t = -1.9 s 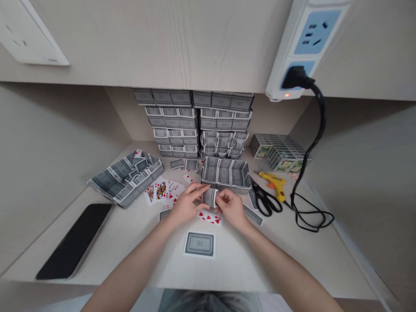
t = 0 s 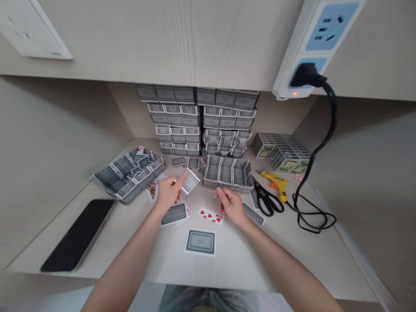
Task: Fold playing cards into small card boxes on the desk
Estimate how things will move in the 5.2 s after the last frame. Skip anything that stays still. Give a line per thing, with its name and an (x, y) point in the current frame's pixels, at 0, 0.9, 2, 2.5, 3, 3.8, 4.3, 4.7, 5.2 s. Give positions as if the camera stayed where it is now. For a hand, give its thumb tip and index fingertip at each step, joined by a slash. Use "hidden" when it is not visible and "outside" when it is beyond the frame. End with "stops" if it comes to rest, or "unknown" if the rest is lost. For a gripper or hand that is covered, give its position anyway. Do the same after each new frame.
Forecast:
gray-backed diamonds playing card: (201, 242) (199, 240) (204, 213) (206, 206) (207, 200) (200, 199) (211, 192) (209, 197) (206, 199)
gray-backed red-suit playing card: (174, 213) (174, 213) (174, 213) (176, 214) (182, 202) (201, 217) (208, 205) (201, 203) (200, 203)
left hand: (188, 177)/(182, 192) (178, 193)/(175, 173) (183, 182)/(184, 178) (178, 219)/(181, 199) (188, 202)/(189, 187) (198, 195)/(201, 185) (198, 185)/(206, 194) (203, 194)/(204, 194) (204, 199)/(204, 195)
right hand: (218, 192)/(215, 200) (201, 273)/(190, 222) (208, 224)/(202, 208) (208, 217)/(206, 200) (209, 209)/(211, 194) (204, 219)/(203, 196) (213, 197)/(212, 196) (211, 199)/(210, 196) (211, 197)/(211, 200)

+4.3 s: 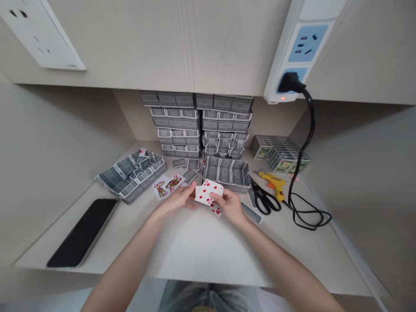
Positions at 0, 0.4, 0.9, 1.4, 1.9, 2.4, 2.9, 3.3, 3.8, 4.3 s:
gray-backed diamonds playing card: (210, 191) (208, 196) (206, 198) (206, 197) (206, 196) (207, 196) (209, 196) (209, 197) stops
gray-backed red-suit playing card: (205, 197) (199, 195) (198, 196) (197, 196) (198, 195) (198, 196) (217, 193) (218, 194) (218, 196) (215, 197)
left hand: (197, 184)/(205, 193) (202, 193)/(203, 193) (203, 198)/(203, 194) (203, 196)/(203, 196) (203, 196)/(202, 197) (202, 194)/(202, 197) (205, 197)/(207, 193) (207, 197)/(205, 196) (206, 195)/(201, 200) (203, 190)/(196, 205)

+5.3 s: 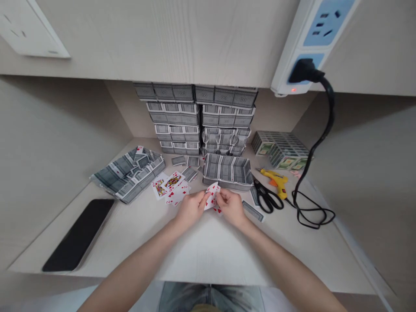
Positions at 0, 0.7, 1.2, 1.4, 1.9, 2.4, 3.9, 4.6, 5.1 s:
gray-backed diamonds playing card: (210, 196) (214, 198) (211, 194) (209, 191) (213, 197) (212, 197) (210, 205) (209, 209) (204, 207)
gray-backed red-suit playing card: (215, 195) (216, 197) (213, 194) (210, 192) (213, 197) (211, 197) (210, 204) (209, 207) (204, 206)
left hand: (209, 196)/(205, 205) (213, 202)/(212, 208) (208, 196)/(205, 206) (207, 193)/(202, 204) (211, 195)/(204, 208) (207, 194)/(207, 189) (203, 194)/(206, 193) (206, 198)/(210, 198) (210, 194)/(207, 199)
right hand: (216, 194)/(213, 199) (221, 192)/(216, 191) (217, 196)/(213, 195) (218, 191)/(212, 194) (220, 188)/(213, 200) (219, 192)/(214, 190) (217, 194)/(216, 194) (212, 194)/(215, 199) (208, 199)/(212, 202)

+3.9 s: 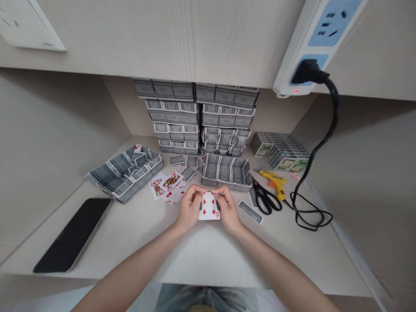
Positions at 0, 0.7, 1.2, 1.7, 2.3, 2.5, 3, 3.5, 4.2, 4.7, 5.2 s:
gray-backed diamonds playing card: (209, 206) (208, 210) (203, 208) (203, 211) (203, 210) (206, 197) (207, 199) (206, 194) (205, 197) (205, 198) (205, 203)
gray-backed red-suit playing card: (209, 205) (208, 208) (203, 207) (203, 210) (203, 209) (206, 197) (207, 199) (206, 194) (205, 197) (205, 198) (205, 203)
left hand: (201, 194)/(205, 194) (205, 199)/(208, 199) (208, 195)/(205, 200) (210, 197)/(208, 205) (211, 197)/(205, 204) (208, 195)/(204, 194) (209, 196)/(204, 199) (203, 188)/(204, 186) (200, 192)/(200, 197) (199, 192)/(202, 193) (198, 195)/(201, 196)
right hand: (216, 195)/(215, 195) (211, 195)/(213, 200) (207, 200)/(210, 203) (205, 206)/(208, 207) (206, 205)/(212, 215) (211, 196)/(212, 204) (213, 194)/(214, 195) (213, 194)/(212, 185) (212, 193)/(213, 194) (212, 194)/(211, 192) (211, 197)/(212, 194)

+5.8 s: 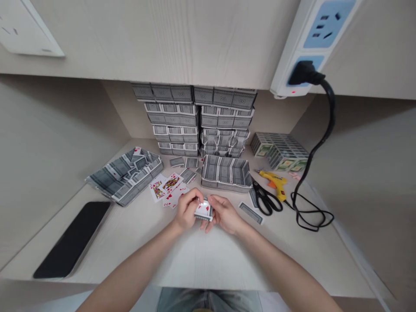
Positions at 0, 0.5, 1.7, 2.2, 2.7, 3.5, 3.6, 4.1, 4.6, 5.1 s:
gray-backed diamonds playing card: (203, 209) (208, 205) (204, 209) (210, 195) (209, 201) (208, 205) (209, 204) (209, 202) (216, 194) (212, 197)
gray-backed red-suit playing card: (203, 209) (208, 205) (204, 209) (210, 195) (209, 201) (207, 204) (207, 203) (198, 189) (206, 193) (208, 197)
left hand: (200, 200)/(202, 204) (205, 195)/(208, 200) (206, 190)/(208, 201) (207, 195)/(206, 183) (200, 195)/(209, 188) (204, 198)/(211, 194) (203, 197)/(210, 194) (190, 186)/(191, 184) (205, 200)/(202, 195) (207, 208)/(206, 207)
right hand: (210, 197)/(205, 204) (212, 196)/(205, 202) (206, 201)/(202, 209) (210, 195)/(212, 194) (210, 203)/(209, 196) (209, 202)/(205, 200) (210, 202)/(206, 198) (216, 194)/(209, 199) (221, 191)/(214, 187) (216, 195)/(212, 190)

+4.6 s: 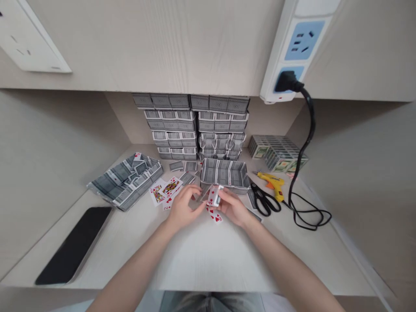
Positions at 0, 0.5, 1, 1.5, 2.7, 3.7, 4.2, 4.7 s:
gray-backed diamonds playing card: (214, 196) (211, 199) (210, 201) (210, 202) (211, 198) (207, 195) stops
left hand: (204, 202)/(201, 197) (206, 210)/(205, 209) (207, 212)/(206, 210) (205, 211)/(205, 210) (211, 204)/(213, 196) (203, 203)/(205, 187) stops
right hand: (219, 193)/(212, 189) (214, 196)/(211, 192) (211, 198)/(208, 194) (210, 201)/(211, 193) (208, 208)/(208, 190) (212, 197)/(210, 196) (210, 200)/(213, 202) (212, 197)/(206, 196)

